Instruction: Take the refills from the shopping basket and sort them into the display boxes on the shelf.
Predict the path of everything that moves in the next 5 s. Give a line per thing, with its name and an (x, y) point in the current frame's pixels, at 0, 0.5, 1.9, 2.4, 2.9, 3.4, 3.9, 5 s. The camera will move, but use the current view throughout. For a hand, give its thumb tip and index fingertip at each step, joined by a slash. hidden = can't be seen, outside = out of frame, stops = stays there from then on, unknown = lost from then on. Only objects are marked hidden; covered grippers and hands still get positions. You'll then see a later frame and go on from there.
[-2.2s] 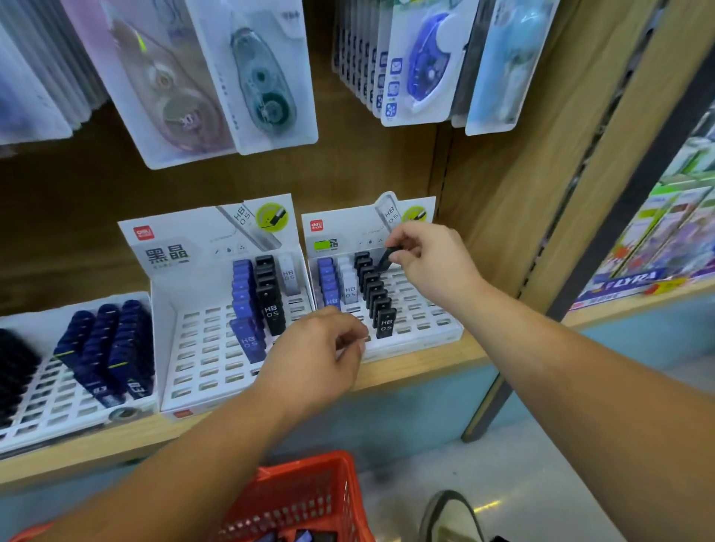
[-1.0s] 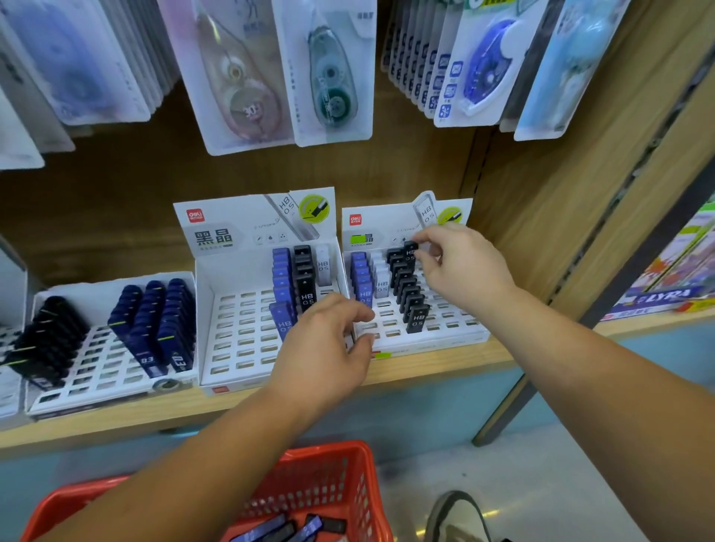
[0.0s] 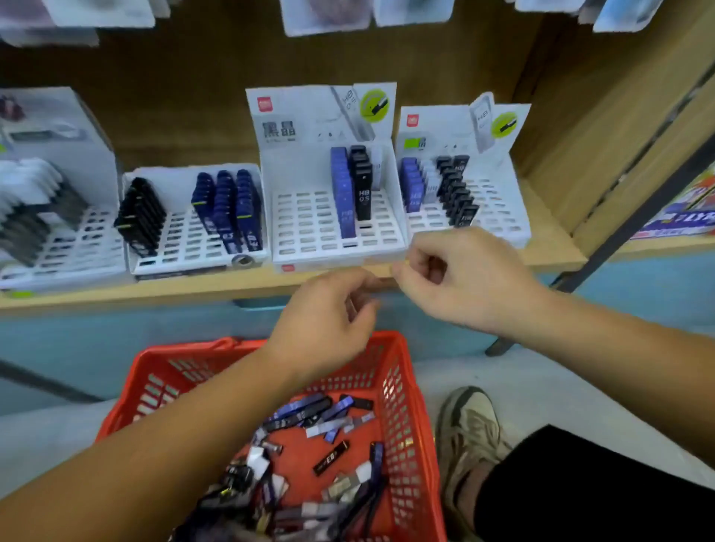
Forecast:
bunch of assorted lead refill cases: hidden hidden (245, 446) (260, 430) (233, 424) (177, 352) (153, 267) (295, 240)
black HB lead refill case: hidden hidden hidden hidden (259, 444) (213, 399) (197, 284) (374, 178)
black HB lead refill case: hidden hidden hidden (316, 414) (286, 395) (277, 342) (237, 250) (413, 163)
clear HB lead refill case: hidden hidden hidden hidden hidden (321, 374) (285, 312) hidden
clear HB lead refill case: hidden hidden hidden (269, 423) (237, 380) (186, 298) (141, 205) (286, 198)
white-capped clear refill case: hidden hidden hidden hidden (232, 439) (168, 390) (158, 299) (292, 279)
left hand: (372, 302)/(380, 293) (272, 466)/(276, 463) (259, 467)/(226, 446) (271, 439)/(255, 432) (257, 404)/(250, 400) (220, 333)/(208, 344) (190, 231)/(199, 248) (321, 224)/(327, 248)
right hand: (395, 267)/(428, 278) (307, 504)/(327, 456) (306, 444)/(329, 408) (315, 424)/(319, 418) (279, 409)/(296, 428) (232, 305)/(262, 359) (181, 279)/(202, 276) (391, 178)/(385, 163)

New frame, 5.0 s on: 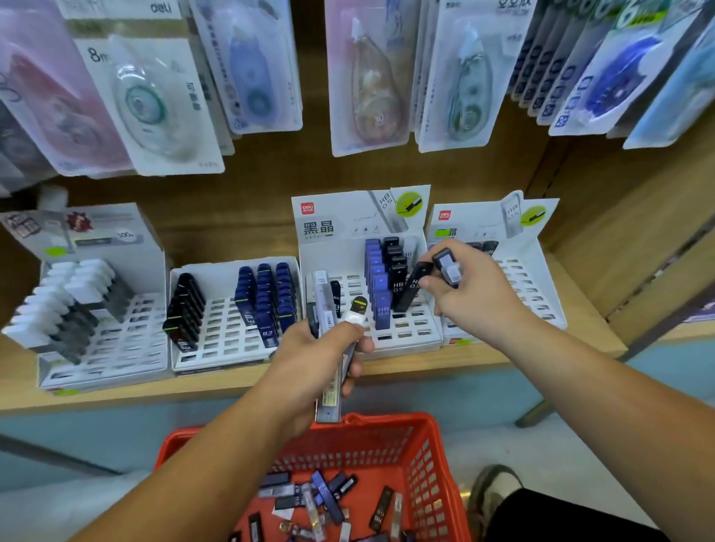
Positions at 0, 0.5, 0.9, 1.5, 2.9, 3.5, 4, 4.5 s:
bunch of assorted lead refill cases: (333, 344) (330, 342) (338, 342) (282, 364) (182, 393) (241, 381) (283, 362) (331, 342)
black HB lead refill case: (411, 287) (396, 288) (396, 288) (396, 288) (396, 288) (396, 288) (396, 288) hidden
black HB lead refill case: (447, 267) (427, 269) (417, 282) (383, 282) (284, 349) (298, 356) (345, 343) (390, 315)
clear HB lead refill case: hidden hidden (456, 349) (417, 359) (299, 375) (359, 362) (421, 317) (466, 314)
clear HB lead refill case: (324, 302) (325, 298) (336, 296) (276, 315) (185, 346) (249, 334) (286, 322) (333, 300)
black round-topped E3 refill case: (357, 306) (360, 304) (384, 310) (342, 329) (238, 375) (266, 359) (301, 334) (348, 309)
white-capped clear refill case: (330, 386) (328, 387) (334, 389) (282, 414) (171, 457) (227, 444) (281, 412) (331, 386)
white-capped clear refill case: (352, 322) (353, 320) (368, 319) (306, 338) hidden hidden hidden hidden
black round-topped E3 refill case: (334, 295) (336, 292) (352, 291) hidden hidden hidden hidden (318, 297)
black HB lead refill case: hidden (310, 316) (322, 314) (261, 340) (157, 369) (220, 355) (262, 343) (310, 317)
left hand: (359, 330)/(363, 349) (367, 328)/(355, 332) (377, 327)/(378, 332) (321, 340)/(324, 352) (230, 378)/(231, 386) (285, 377)/(288, 379) (323, 349)/(324, 350) (370, 320)/(357, 330)
right hand: (425, 278)/(420, 268) (404, 280)/(407, 259) (387, 291)/(387, 300) (343, 280)/(358, 308) (271, 280)/(267, 331) (310, 298)/(308, 327) (369, 317)/(368, 321) (422, 287)/(405, 278)

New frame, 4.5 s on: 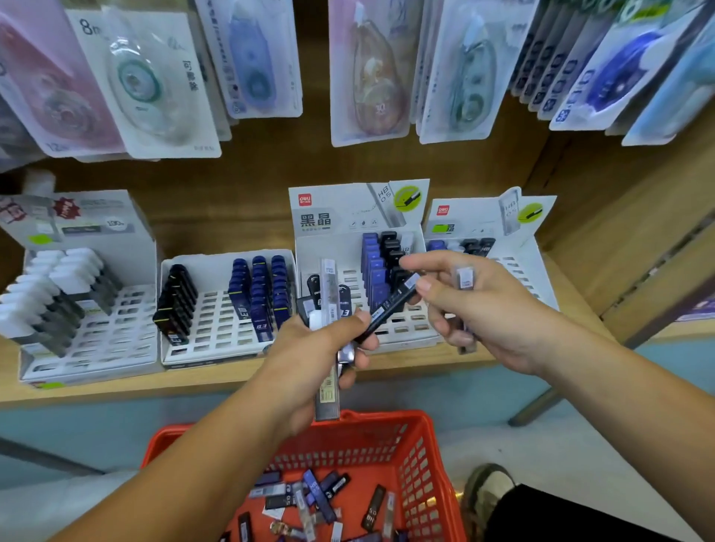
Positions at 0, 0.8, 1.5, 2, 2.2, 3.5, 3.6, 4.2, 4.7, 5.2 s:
bunch of assorted lead refill cases: (326, 335) (321, 337) (349, 330) (356, 287) (352, 281) (326, 305) (326, 305) (361, 312) (335, 281) (356, 281)
black HB lead refill case: (388, 307) (402, 299) stops
clear HB lead refill case: (465, 307) (443, 273) (420, 292) (430, 256) (443, 237) (408, 250) (408, 251) hidden hidden hidden
clear HB lead refill case: (330, 293) (326, 301) (357, 288) (362, 244) (362, 242) (328, 264) (329, 265) (376, 264) (415, 251) (418, 245)
black round-topped E3 refill case: (344, 302) (340, 312) (371, 302) (373, 259) (370, 257) (345, 294) (347, 294) (387, 293) (354, 264) (378, 266)
white-capped clear refill case: (326, 380) (316, 387) (343, 385) (357, 337) (352, 331) (327, 353) (326, 356) (350, 358) (334, 306) (354, 320)
black round-topped E3 refill case: (314, 289) (311, 296) (339, 281) (341, 243) (341, 241) hidden hidden hidden (334, 248) (359, 245)
black HB lead refill case: (305, 310) (301, 316) (327, 305) (331, 263) (331, 260) (310, 287) (310, 288) (350, 286) (318, 268) (341, 262)
left hand: (367, 313)/(353, 324) (357, 329)/(348, 349) (393, 316)/(385, 319) (396, 275)/(395, 282) (390, 276)/(385, 284) (366, 293)/(362, 309) (367, 296)/(366, 312) (402, 301)/(387, 308) (375, 271)/(365, 283) (400, 277)/(394, 277)
right hand: (420, 280)/(403, 270) (405, 278)/(404, 277) (441, 211)/(420, 269) (441, 237)/(444, 221) (455, 218)/(457, 214) (407, 242)/(399, 237) (412, 240)/(405, 232) (377, 223)/(376, 237) (426, 216)/(443, 223) (425, 223)/(425, 219)

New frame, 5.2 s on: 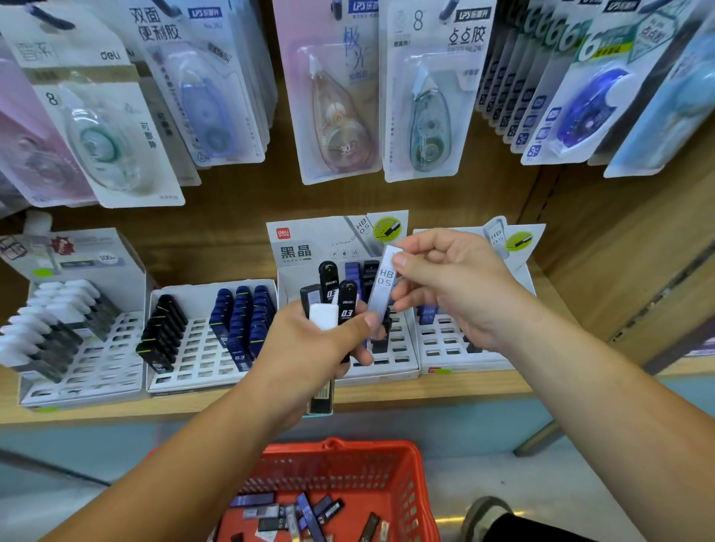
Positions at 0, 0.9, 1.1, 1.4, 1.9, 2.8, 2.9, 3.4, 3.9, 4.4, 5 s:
bunch of assorted lead refill cases: (325, 318) (329, 355) (325, 351) (324, 354) (323, 356) (140, 414) (125, 419) (106, 389) (94, 382) (94, 370) (76, 385)
clear HB lead refill case: (383, 285) (393, 291) (394, 293) (393, 295) (392, 295) (334, 310) (334, 310) hidden hidden hidden hidden
black round-topped E3 refill case: (347, 303) (348, 336) (344, 335) (343, 340) (343, 343) (161, 386) (150, 398) (142, 358) (132, 305) (135, 306) (134, 312)
white-capped clear refill case: (322, 358) (320, 388) (315, 387) (315, 391) (314, 394) (128, 464) (113, 466) (95, 430) (80, 429) (91, 409) (72, 421)
white-capped clear refill case: hidden (334, 326) (331, 322) (331, 327) (331, 329) (161, 382) (145, 388) (122, 373) (111, 370) (108, 356) (86, 375)
black round-topped E3 refill case: (328, 282) (332, 309) (329, 303) (328, 307) (329, 309) (142, 357) (129, 364) (105, 347) (99, 350) (92, 338) (73, 340)
black HB lead refill case: (311, 300) (316, 326) (311, 321) (310, 325) (310, 327) (123, 382) (107, 388) (88, 371) (79, 366) (76, 354) (55, 362)
left hand: (369, 315)/(365, 314) (366, 337)/(359, 355) (361, 334)/(357, 347) (362, 338)/(355, 346) (362, 340)/(357, 355) (185, 389)/(188, 397) (169, 393)/(173, 398) (141, 383)/(144, 387) (118, 402)/(125, 392) (121, 377)/(125, 374) (107, 360)/(114, 374)
right hand: (395, 260)/(397, 255) (408, 281)/(393, 275) (410, 285)/(394, 281) (404, 288)/(392, 286) (396, 286)/(390, 279) (223, 354)/(213, 340) (205, 359)/(216, 359) (202, 328)/(207, 335) (170, 287)/(173, 283) (174, 289)/(174, 278) (173, 289)/(164, 285)

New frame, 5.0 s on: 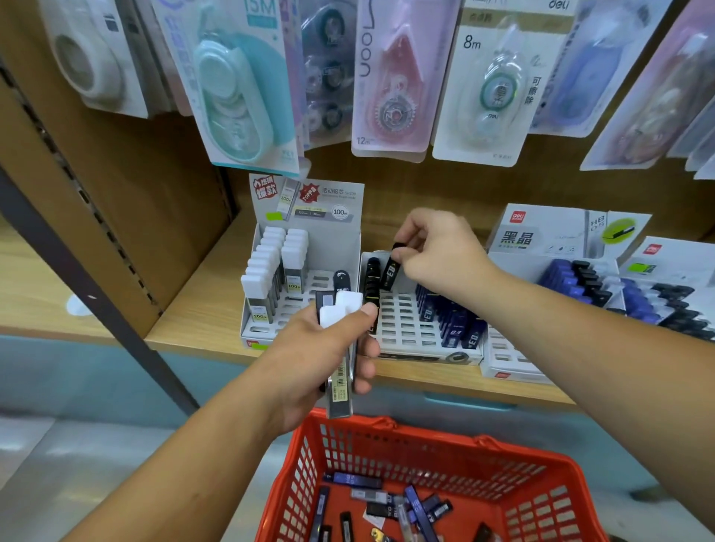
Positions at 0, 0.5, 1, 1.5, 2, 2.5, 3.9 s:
bunch of assorted lead refill cases: (340, 326) (328, 321) (305, 301) (310, 296) (306, 306) (260, 332) (228, 334)
black round-topped E3 refill case: (392, 267) (390, 279) (373, 275) (373, 275) (373, 275) hidden hidden
white-capped clear refill case: (336, 360) (328, 350) (323, 330) (335, 325) (346, 329) (303, 349) (286, 276)
white-capped clear refill case: (350, 318) (339, 329) (323, 312) (324, 303) (343, 313) (284, 361) (243, 335)
black round-topped E3 refill case: (342, 283) (318, 272) (278, 262) (300, 262) (301, 283) (262, 298) (220, 306)
black HB lead refill case: (324, 301) (306, 292) (274, 286) (290, 289) (287, 305) (239, 326) (211, 337)
left hand: (377, 308)/(369, 323) (362, 299)/(366, 311) (326, 264)/(339, 286) (340, 266)/(341, 301) (340, 293)/(323, 321) (300, 332)/(292, 347) (243, 319)/(258, 320)
right hand: (396, 253)/(397, 248) (391, 274)/(394, 273) (329, 321)/(346, 301) (338, 350)/(339, 341) (340, 345)/(354, 348) (280, 297)/(289, 311) (292, 269)/(297, 268)

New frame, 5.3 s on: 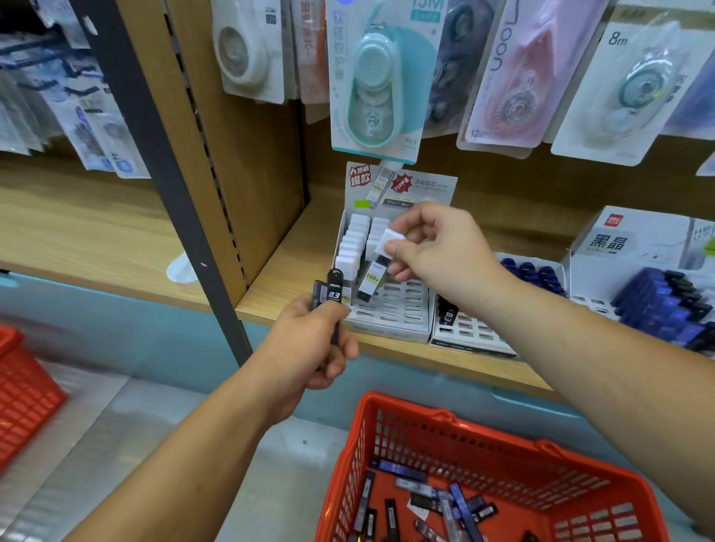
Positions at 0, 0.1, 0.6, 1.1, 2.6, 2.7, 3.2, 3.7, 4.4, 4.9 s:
black round-topped E3 refill case: (334, 294) (341, 293) (353, 289) (451, 286) (464, 314) (463, 315) (459, 316) (465, 310) stops
black HB lead refill case: (320, 297) (322, 298) (325, 300) (406, 287) (417, 317) (420, 316) (417, 313) (559, 334) outside outside
left hand: (341, 305)/(342, 309) (344, 314)/(345, 309) (348, 300)/(355, 298) (433, 287)/(437, 295) (414, 315)/(427, 317) (414, 321)/(432, 318) (414, 323)/(424, 317) (554, 351)/(567, 337) (653, 374)/(659, 372) (634, 384)/(652, 378)
right hand: (393, 247)/(396, 235) (389, 249)/(392, 238) (380, 256)/(379, 251) (459, 276)/(458, 266) (464, 302)/(465, 304) (462, 303)/(461, 304) (463, 305)/(460, 301) (583, 317)/(574, 309) outside outside

